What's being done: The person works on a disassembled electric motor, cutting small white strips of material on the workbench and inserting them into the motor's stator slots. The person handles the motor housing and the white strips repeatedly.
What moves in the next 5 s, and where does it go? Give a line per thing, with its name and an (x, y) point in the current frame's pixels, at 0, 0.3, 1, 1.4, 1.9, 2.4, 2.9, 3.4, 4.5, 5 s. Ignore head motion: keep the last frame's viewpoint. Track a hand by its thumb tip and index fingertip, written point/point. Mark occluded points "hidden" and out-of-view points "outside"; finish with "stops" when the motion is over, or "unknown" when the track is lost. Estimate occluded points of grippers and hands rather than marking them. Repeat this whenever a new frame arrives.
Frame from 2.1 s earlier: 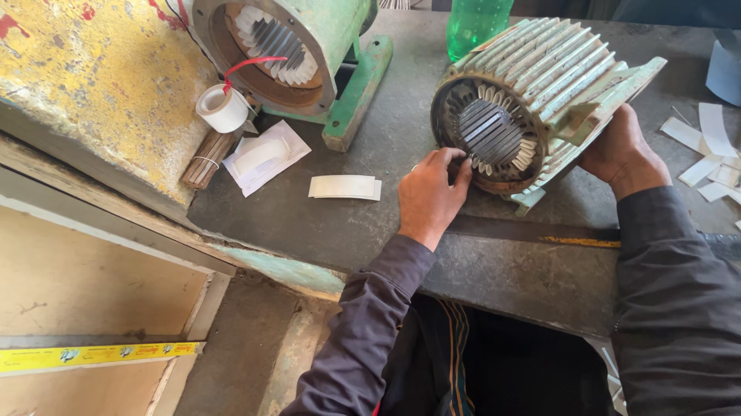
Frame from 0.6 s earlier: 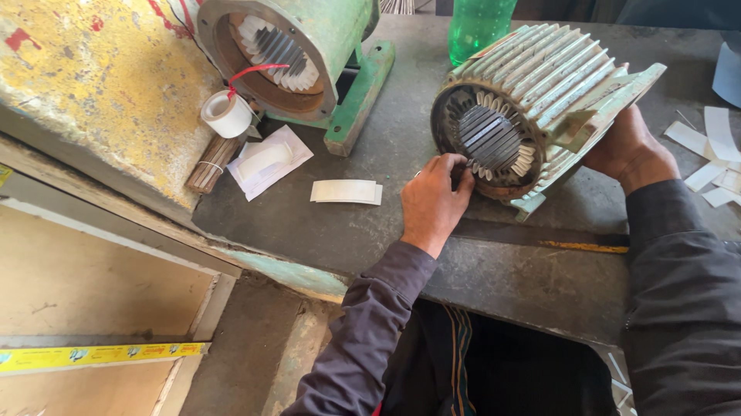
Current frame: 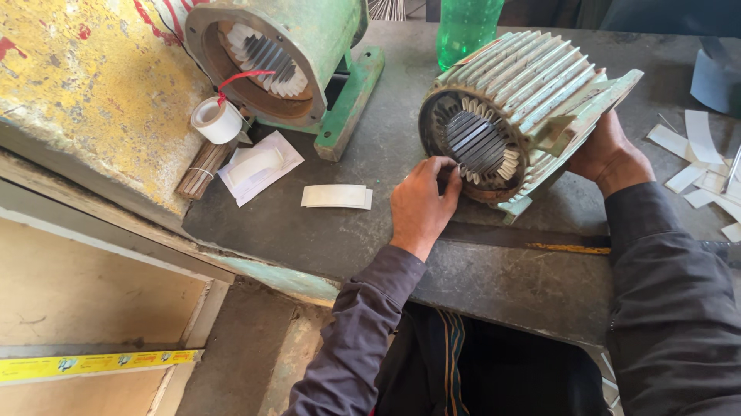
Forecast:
ribbed pale green motor housing: (518, 120) (517, 119) (516, 117) (518, 119) (517, 119) (521, 116) (509, 145) (516, 141) (531, 138) (563, 106)
black and yellow hacksaw blade: (577, 243) (577, 243) (577, 243) (577, 243) (577, 243) (577, 243) (577, 243) (547, 264) (554, 264) (567, 250)
left hand: (458, 170)/(450, 165) (459, 172)/(451, 164) (473, 219)/(453, 169) (476, 219)/(455, 170) (472, 216)/(453, 170) (395, 278)/(392, 230) (482, 202)/(415, 138) (491, 178)/(435, 83) (482, 104)/(462, 45) (602, 26)/outside
right hand: (607, 76)/(540, 94) (608, 77)/(543, 93) (593, 79)/(544, 89) (590, 85)/(547, 95) (589, 84)/(543, 95) (694, 84)/(588, 105) (609, 224)/(534, 191) (538, 273)/(538, 252) (587, 232)/(601, 217) (587, 220)/(601, 207)

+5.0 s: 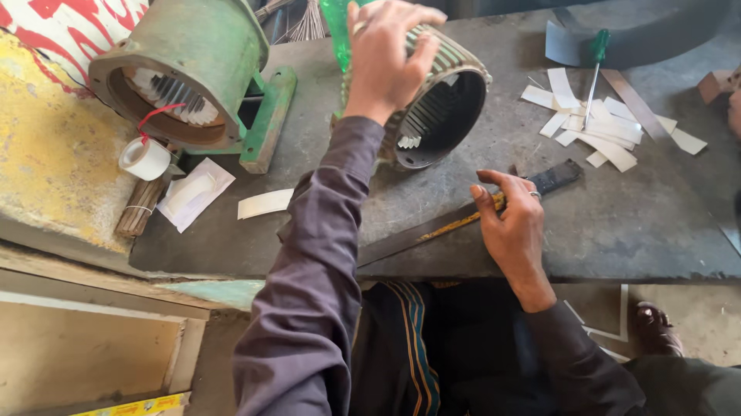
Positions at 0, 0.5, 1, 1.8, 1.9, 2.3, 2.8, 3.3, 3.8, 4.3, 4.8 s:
ribbed pale green motor housing: (423, 98) (457, 88) (444, 85) (387, 114) (381, 120) (377, 137) stops
left hand: (435, 33)/(441, 10) (445, 17)/(434, 11) (372, 63)/(385, 62) (293, 109)/(329, 115) (282, 113)/(320, 116) (262, 123)/(272, 104) (326, 152)/(310, 118) (316, 171)/(279, 136) (321, 162)/(292, 119) (310, 168)/(297, 129) (318, 168)/(300, 130)
right hand: (474, 188)/(485, 175) (477, 30)/(495, 4) (474, 41)/(495, 16) (413, 68)/(428, 38) (406, 70)/(421, 40) (466, 70)/(481, 36) (541, 220)/(539, 190) (557, 286)/(560, 255) (554, 298)/(556, 268) (569, 312)/(570, 281) (566, 313)/(566, 282)

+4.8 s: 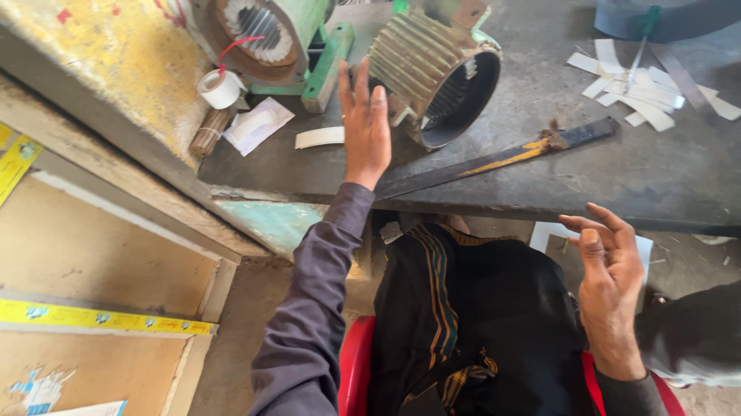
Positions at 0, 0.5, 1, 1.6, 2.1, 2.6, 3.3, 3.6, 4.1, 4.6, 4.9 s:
ribbed pale green motor housing: (434, 72) (434, 72) (434, 72) (434, 72) (434, 72) (434, 72) (434, 72) (434, 72) (435, 68) (444, 57) (442, 61)
white insulation strip: (255, 124) (255, 124) (255, 124) (263, 116) (357, 192) (432, 278) (352, 187) (362, 166) (400, 102) (398, 67) (391, 77)
left hand: (377, 93)/(362, 60) (367, 93)/(345, 63) (332, 146)/(325, 119) (263, 131)/(256, 113) (337, 199)/(344, 201) (443, 280)/(440, 255) (361, 178)/(354, 175) (367, 149)/(368, 145) (396, 91)/(399, 89) (396, 55)/(398, 54) (383, 58)/(380, 48)
right hand: (589, 228)/(590, 207) (587, 229)/(592, 212) (594, 235)/(597, 223) (602, 232)/(599, 228) (518, 251)/(515, 230) (463, 275)/(461, 264) (383, 208)/(378, 180) (465, 128)/(490, 95) (482, 103)/(486, 72) (481, 97)/(488, 69) (476, 98)/(488, 69)

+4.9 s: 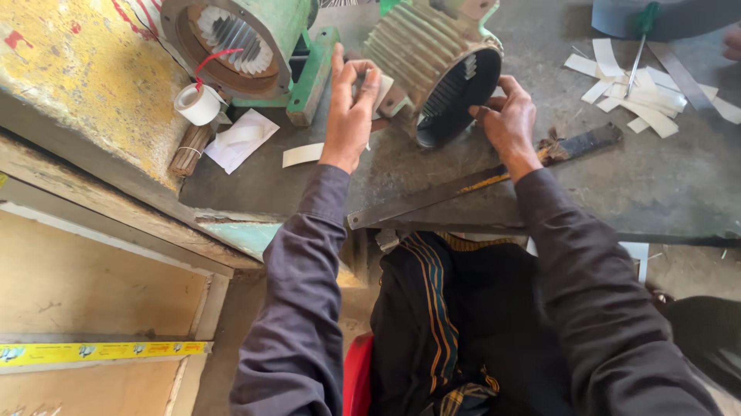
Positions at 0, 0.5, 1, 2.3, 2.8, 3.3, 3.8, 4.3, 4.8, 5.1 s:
ribbed pale green motor housing: (434, 69) (427, 73) (428, 85) stops
black and yellow hacksaw blade: (489, 177) (489, 177) (487, 184) (497, 163) (490, 161) (492, 160) (503, 170) (507, 168) (505, 175) (510, 174)
white insulation strip: (380, 92) (366, 110) (352, 203) (344, 209) (344, 209) (347, 206) (344, 208) (344, 202) (342, 205) (349, 207)
left hand: (370, 70)/(366, 58) (362, 81)/(364, 79) (366, 169)/(363, 166) (407, 250)/(380, 203) (415, 246)/(380, 201) (413, 244)/(380, 201) (397, 238)/(361, 202) (379, 231)/(362, 194) stops
right hand: (471, 106)/(483, 76) (478, 112)/(492, 75) (387, 230)/(385, 197) (388, 194)/(378, 183) (381, 192)/(382, 176) (378, 174)/(377, 160) (380, 184)/(376, 171) (387, 192)/(383, 177) (391, 200)/(387, 187) (391, 196)/(387, 178)

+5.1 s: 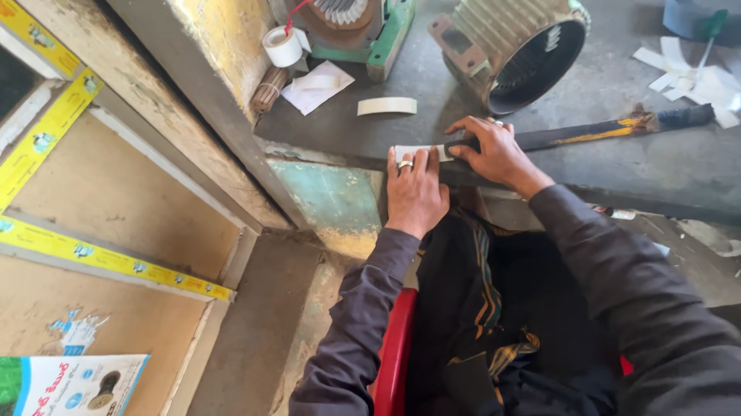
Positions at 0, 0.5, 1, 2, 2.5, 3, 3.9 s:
black and yellow hacksaw blade: (585, 134) (590, 128) (573, 118) (578, 121) (586, 122) (583, 122) (576, 114)
left hand: (440, 182)/(430, 144) (442, 184)/(429, 149) (442, 182)/(428, 147) (440, 180)/(431, 141) (448, 194)/(446, 153) stops

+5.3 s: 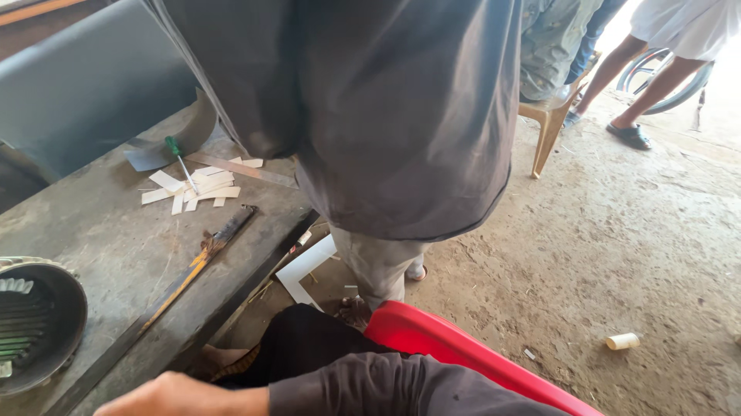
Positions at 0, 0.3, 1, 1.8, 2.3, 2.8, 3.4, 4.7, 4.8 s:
black and yellow hacksaw blade: (162, 303) (162, 303) (162, 303) (130, 309) (101, 313) (95, 318) (86, 311) (119, 306) (126, 306)
right hand: outside/(112, 410) outside outside outside outside outside outside outside outside

